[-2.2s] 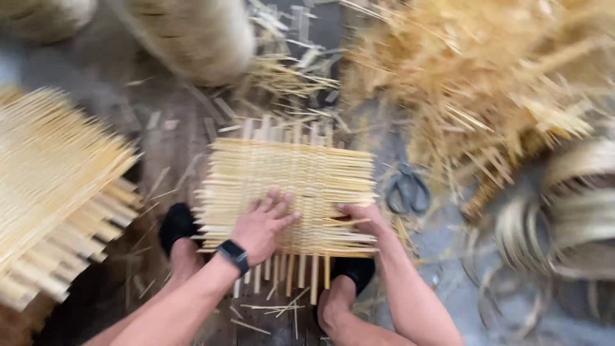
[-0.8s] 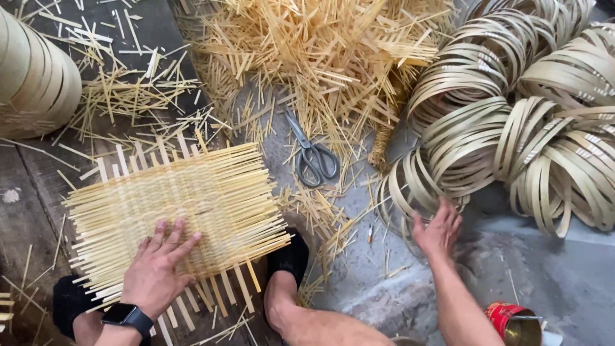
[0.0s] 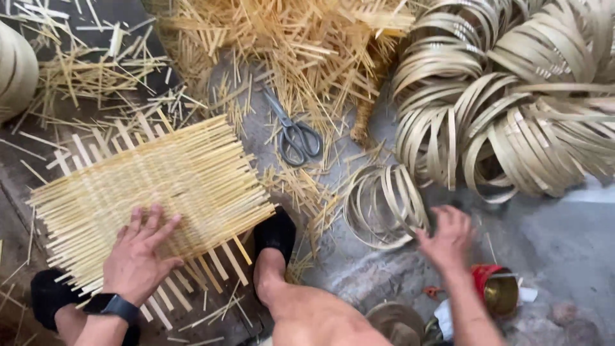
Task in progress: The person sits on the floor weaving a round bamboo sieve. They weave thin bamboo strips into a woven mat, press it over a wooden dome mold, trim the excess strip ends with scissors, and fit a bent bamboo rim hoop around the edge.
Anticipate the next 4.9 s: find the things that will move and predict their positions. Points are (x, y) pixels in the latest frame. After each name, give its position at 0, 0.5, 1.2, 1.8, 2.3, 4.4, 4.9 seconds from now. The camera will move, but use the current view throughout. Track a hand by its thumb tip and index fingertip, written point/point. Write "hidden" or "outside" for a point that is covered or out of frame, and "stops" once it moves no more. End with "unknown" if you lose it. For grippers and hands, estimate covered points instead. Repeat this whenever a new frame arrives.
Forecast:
bamboo rim hoop: hidden hidden hidden hidden hidden outside (50, 228)
small bunch of bamboo hoops: (386, 205) (390, 188) stops
small metal blade: hidden hidden (352, 217) (336, 205) hidden hidden hidden
left hand: (183, 260)/(179, 213) (186, 261)/(180, 213) (184, 258)/(179, 214) (184, 258)/(180, 209) (186, 254)/(184, 206) outside unknown
right hand: (418, 227)/(432, 211) (350, 242)/(356, 230) (349, 222)/(356, 216) (346, 226)/(336, 219) unknown

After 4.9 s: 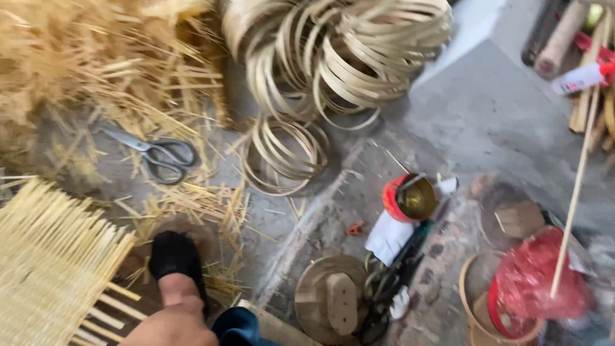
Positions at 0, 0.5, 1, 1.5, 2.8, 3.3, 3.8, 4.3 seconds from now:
bamboo rim hoop: outside outside outside outside (33, 326) (62, 312) (67, 306) (72, 299)
small red clip: (355, 229) (345, 217) hidden hidden hidden hidden hidden hidden

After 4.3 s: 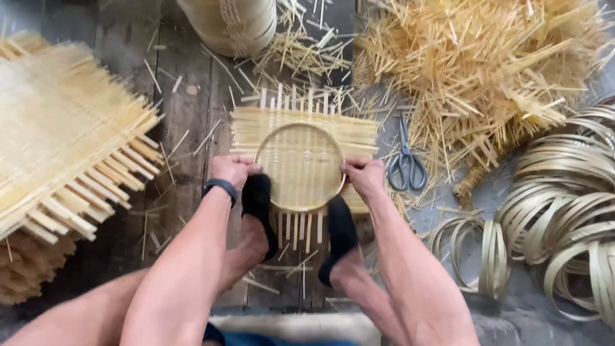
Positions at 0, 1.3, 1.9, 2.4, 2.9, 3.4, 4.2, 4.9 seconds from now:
woven bamboo mat: (302, 163) (302, 163) (302, 163) (323, 161) (311, 189) (307, 181) (314, 164) (312, 181)
bamboo rim hoop: (300, 167) (330, 138) (325, 155) (321, 168) (320, 182) (317, 178) (322, 155) (319, 170)
grey metal scissors: (406, 160) (406, 160) (406, 160) (406, 160) (406, 160) (406, 160) (408, 174) (373, 181)
round wooden mold: hidden hidden hidden hidden hidden hidden (316, 156) (317, 173)

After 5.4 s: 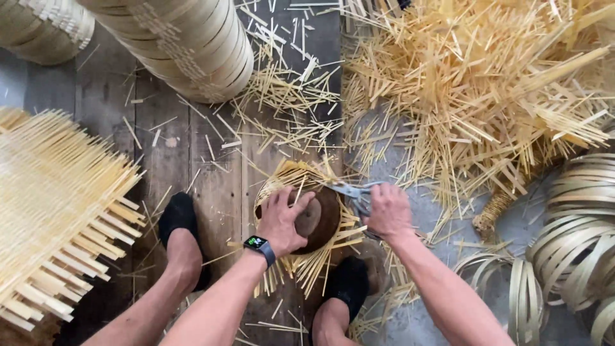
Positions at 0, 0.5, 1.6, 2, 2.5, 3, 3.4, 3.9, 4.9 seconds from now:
grey metal scissors: (357, 196) (354, 197) (361, 203) (352, 196) (348, 196) (349, 197) (350, 199) (356, 201) (333, 191)
left hand: (302, 238)/(312, 192) (287, 239)/(315, 199) (317, 232)/(285, 192) (306, 241)/(297, 193) (315, 233)/(299, 192) (303, 247)/(310, 200) (306, 243)/(313, 196) (310, 241)/(312, 195) (297, 249)/(318, 212)

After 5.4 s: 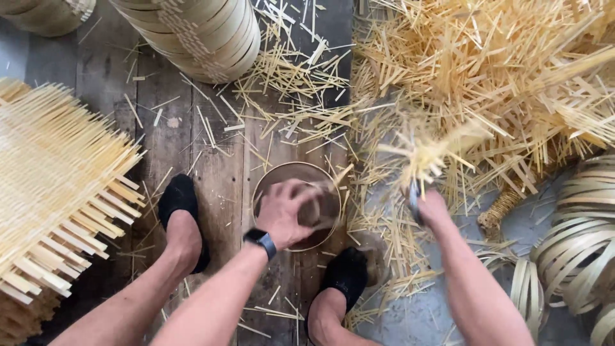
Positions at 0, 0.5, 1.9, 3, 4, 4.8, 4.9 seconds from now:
woven bamboo mat: (297, 207) (298, 209) (304, 207) (288, 218) (309, 49) outside outside
bamboo rim hoop: (297, 207) (298, 209) (304, 207) (291, 218) (309, 49) outside outside
grey metal scissors: (415, 197) (404, 220) (417, 240) stops
round wooden mold: (298, 207) (297, 211) (303, 205) (321, 231) (368, 233) (361, 232) (347, 230)
left hand: (304, 229)/(314, 196) (299, 165)/(296, 162) (265, 212)/(263, 213) (275, 190)/(279, 184) (243, 116)/(262, 106) outside (235, 90)/(244, 72)
right hand: (405, 200)/(415, 200) (396, 240)/(413, 225) (341, 229)/(339, 228) (323, 248)/(340, 211) (389, 246)/(390, 218) (382, 247)/(383, 216) (377, 244)/(370, 210)

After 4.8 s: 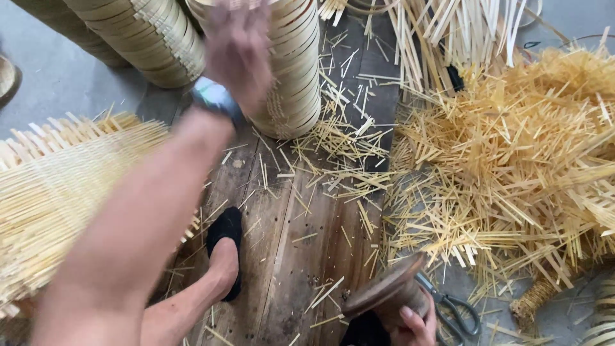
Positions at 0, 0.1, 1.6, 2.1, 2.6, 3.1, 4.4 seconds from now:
round wooden mold: (389, 291) (377, 285) (325, 243) (325, 243) (325, 243) hidden hidden
woven bamboo mat: (72, 202) (72, 202) (75, 200) (92, 216) (327, 245) (330, 251) (324, 236)
left hand: (263, 56)/(277, 35) (308, 148)/(316, 135) (171, 212)/(189, 196) (189, 192)/(207, 182) (343, 324)/(359, 300) (310, 275)/(313, 237) (325, 295)/(349, 252)
right hand: (408, 311)/(410, 281) (404, 306)/(398, 272) (376, 290)/(367, 288) (378, 288)/(368, 286) (380, 275)/(379, 264) (380, 272)/(381, 260) outside

